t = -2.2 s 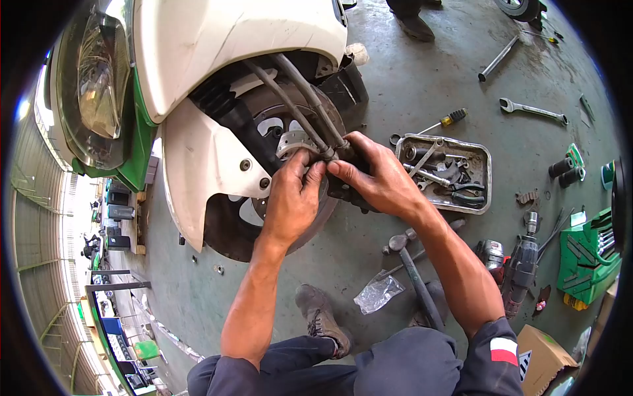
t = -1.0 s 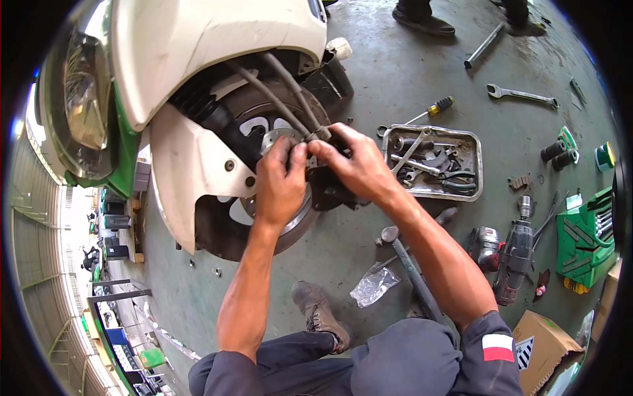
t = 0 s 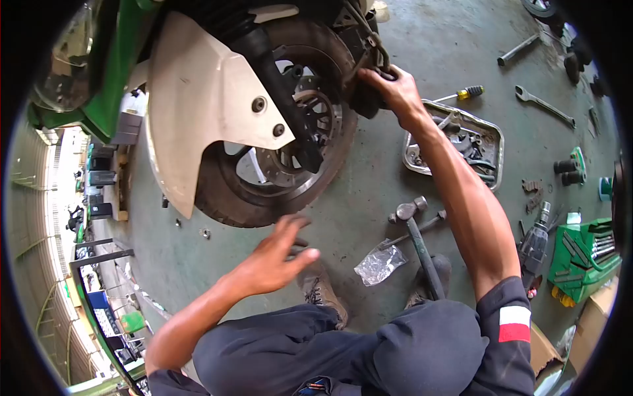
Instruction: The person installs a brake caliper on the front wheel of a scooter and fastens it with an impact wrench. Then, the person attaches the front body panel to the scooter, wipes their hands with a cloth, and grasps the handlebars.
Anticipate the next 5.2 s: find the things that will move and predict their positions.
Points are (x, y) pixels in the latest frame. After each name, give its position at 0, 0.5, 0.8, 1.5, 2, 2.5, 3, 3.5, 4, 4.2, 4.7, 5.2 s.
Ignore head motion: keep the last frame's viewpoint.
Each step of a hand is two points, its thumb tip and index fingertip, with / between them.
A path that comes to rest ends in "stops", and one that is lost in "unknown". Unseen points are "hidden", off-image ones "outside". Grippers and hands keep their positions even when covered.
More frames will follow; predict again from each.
brake caliper: (366, 94) (354, 82) (351, 83) (380, 87) (363, 165) (357, 188) (353, 195) (347, 192) (348, 188) (364, 166) (362, 79) (349, 79)
scooter front wheel: (277, 129) (277, 129) (275, 138) (278, 141) stops
left hand: (316, 253)/(306, 221) (270, 243)/(264, 228) (255, 236)/(244, 218) (236, 213)/(211, 199) (332, 251)/(312, 182) (362, 256)/(331, 155) (357, 251)/(324, 157) (352, 248)/(318, 165) (354, 247)/(324, 163) (317, 226)/(290, 165) (213, 216)/(221, 206) (199, 219)/(207, 213)
right hand: (361, 72)/(370, 73) (350, 60)/(358, 66) (348, 61)/(356, 68) (384, 57)/(373, 66) (375, 105)/(352, 122) (371, 123)/(334, 148) (362, 133)/(331, 148) (353, 139)/(334, 163) (360, 136)/(334, 167) (366, 125)/(361, 138) (359, 45)/(361, 64) (349, 45)/(351, 66)

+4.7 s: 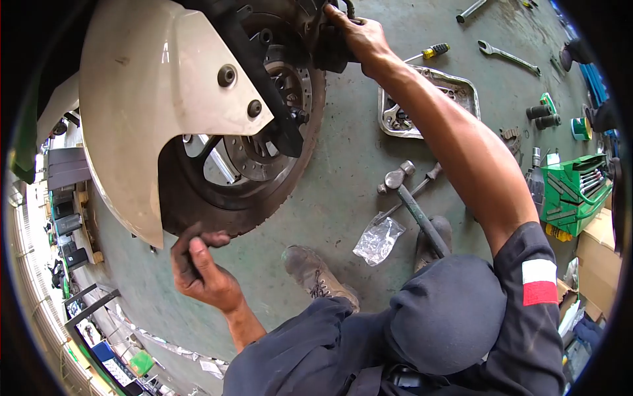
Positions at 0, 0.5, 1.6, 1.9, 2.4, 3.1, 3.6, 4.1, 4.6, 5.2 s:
brake caliper: (331, 45) (319, 45) (315, 53) (307, 55) (305, 59) (304, 65) (303, 66) stops
scooter front wheel: (249, 124) (247, 131) (243, 116) (242, 113) (242, 111) (242, 115) (241, 115) (231, 115) (234, 119) (236, 120)
left hand: (192, 240)/(197, 224) (175, 247)/(182, 236) (167, 244)/(174, 240) (180, 213)/(154, 211) (187, 197)/(158, 193) (186, 196)/(160, 193) (187, 196)/(161, 193) (193, 215)/(160, 225) (221, 153)/(213, 153) (224, 151)/(216, 150)
right hand: (325, 8)/(328, 29) (315, 8)/(318, 32) (296, 33)/(315, 28) (283, 40)/(309, 26) (284, 44)/(322, 24) (283, 51)/(316, 31) (285, 54)/(309, 37) (272, 71)/(299, 40) (275, 69)/(301, 39) (275, 73)/(305, 40)

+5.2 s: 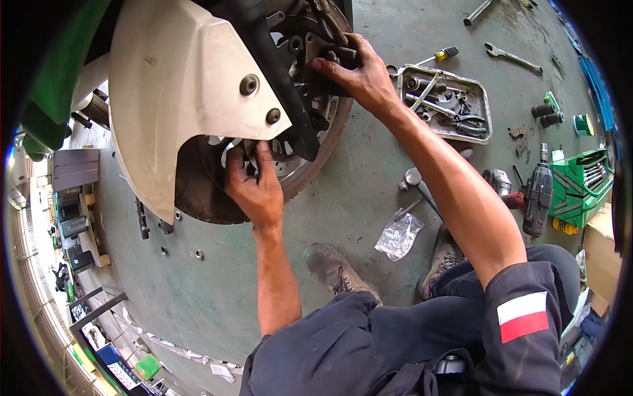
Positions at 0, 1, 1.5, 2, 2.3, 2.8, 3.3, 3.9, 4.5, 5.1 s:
brake caliper: (328, 67) (327, 68) (321, 66) (320, 63) (314, 67) (314, 60) (305, 57) (329, 58) stops
steel combination wrench: (424, 93) (424, 93) (424, 93) (424, 93) (424, 93) (424, 93) (424, 93) (424, 93) (424, 93) (450, 91)
scooter front wheel: (269, 114) (275, 108) (274, 106) (274, 104) (275, 101) (270, 98) (269, 102) (271, 103) (272, 96) (272, 96)
left hand: (263, 141)/(251, 141) (249, 141)/(236, 135) (249, 140)/(237, 134) (247, 145)/(230, 137) (243, 145)/(227, 137) (246, 142)/(227, 134) (247, 144)/(231, 137) (247, 156)/(242, 160) (388, 238)/(377, 231) (431, 231)/(419, 228)
right hand: (314, 68)/(337, 40) (317, 71)/(344, 38) (315, 74)/(340, 36) (312, 71)/(338, 37) (313, 80)/(327, 33) (310, 68)/(332, 28) (299, 79)/(317, 22) (452, 82)/(447, 62) (426, 127)/(417, 115) (446, 109)/(439, 101)

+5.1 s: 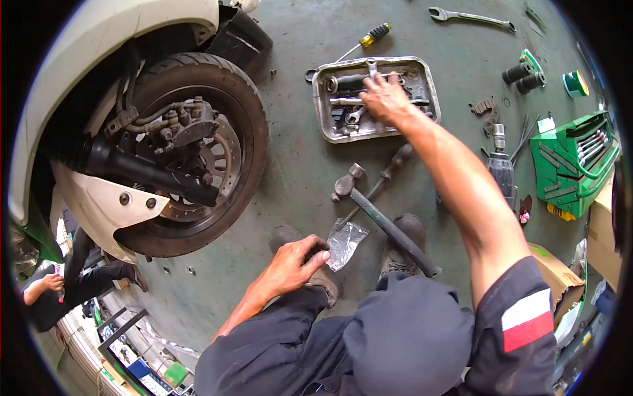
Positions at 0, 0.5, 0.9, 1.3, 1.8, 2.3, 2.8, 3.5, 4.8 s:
cordless impact wrench: (501, 180) (501, 180) (494, 188) (471, 172) (471, 172) (471, 172) (471, 172) (471, 172) (494, 194)
steel socket extension bar: (348, 101) (348, 101) (367, 102) (366, 105) (297, 141) (331, 134) (312, 137) (295, 151) (313, 175)
short chrome socket: (498, 135) (499, 133) (499, 132) (472, 90) (385, 90) hidden hidden hidden hidden
steel combination wrench: (374, 81) (409, 93) stops
curved dark metal brake pad: hidden hidden hidden hidden (369, 92) (368, 118) (367, 147) stops
left hand: (328, 256)/(324, 250) (339, 127)/(335, 119) (342, 109)/(337, 96) (344, 116)/(336, 106) (283, 127)/(289, 129) (341, 134)/(328, 114) (331, 131)/(324, 124) (309, 129)/(308, 132) (305, 139)/(316, 137)
right hand: (371, 104)/(365, 96) (416, 61)/(427, 60) (502, 139)/(491, 137) (473, 99)/(476, 104) (392, 86)/(381, 80) (377, 117)/(362, 103) (363, 127)/(352, 121) (346, 144)/(334, 137) (465, 190)/(474, 180)

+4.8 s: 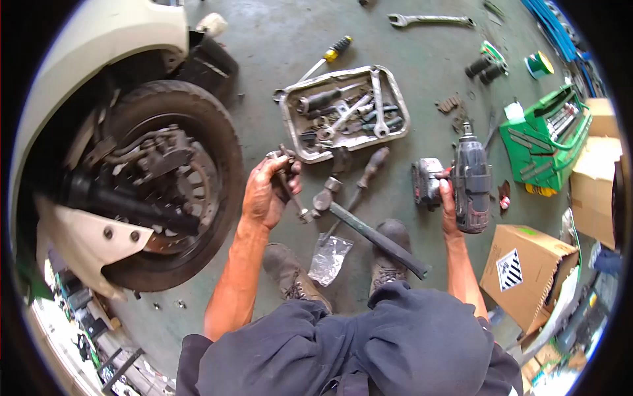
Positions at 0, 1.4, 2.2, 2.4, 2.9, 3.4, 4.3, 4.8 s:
cordless impact wrench: (471, 184) (396, 222) (348, 249) (340, 247) (320, 244) (303, 259) (301, 262) (307, 259)
steel socket extension bar: (292, 193) (265, 179) (223, 216) (220, 218) (214, 210) (204, 211) stops
left hand: (280, 158)/(290, 155) (179, 163)/(191, 152) (161, 213)/(173, 202) (162, 215)/(171, 204) (165, 213)/(168, 194) (182, 190)/(215, 156) (153, 185)/(170, 131) (157, 185)/(179, 122)
right hand: (442, 186)/(449, 175) (362, 256)/(360, 226) (338, 266)/(329, 230) (334, 269)/(321, 231) (308, 273)/(296, 234) (310, 257)/(299, 231) (304, 263)/(289, 240) (305, 270)/(289, 240)

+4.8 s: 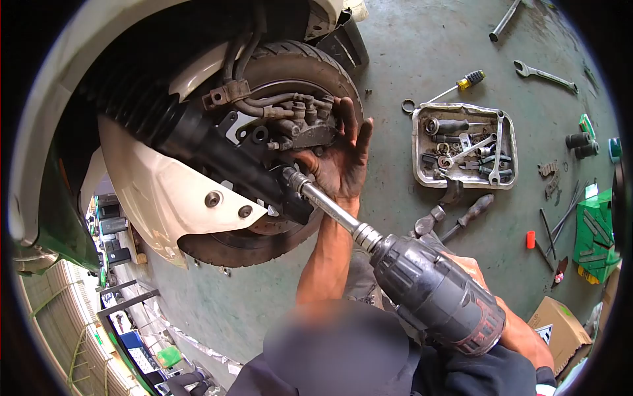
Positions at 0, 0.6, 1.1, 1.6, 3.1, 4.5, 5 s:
brake caliper: (307, 127) (313, 115) (312, 119) (312, 119) (310, 119) (306, 129) (302, 134)
cordless impact wrench: (436, 293) (427, 294) (424, 292) (419, 299) (384, 260) (386, 310) (386, 310)
steel socket extension bar: (336, 212) (329, 209) (331, 212) (325, 207) (372, 197) (367, 251) (367, 251)
left hand: (285, 161)/(329, 100) (290, 144)/(332, 93) (297, 151)/(344, 118) (308, 209)/(335, 218) (345, 160)/(361, 168) (317, 167)/(362, 149) (295, 147)/(329, 106)
right hand: (427, 301)/(421, 268) (430, 299)/(418, 262) (425, 296)/(417, 266) (413, 304)/(402, 279) (301, 149)/(311, 80) (306, 147)/(315, 86) (301, 153)/(319, 89)

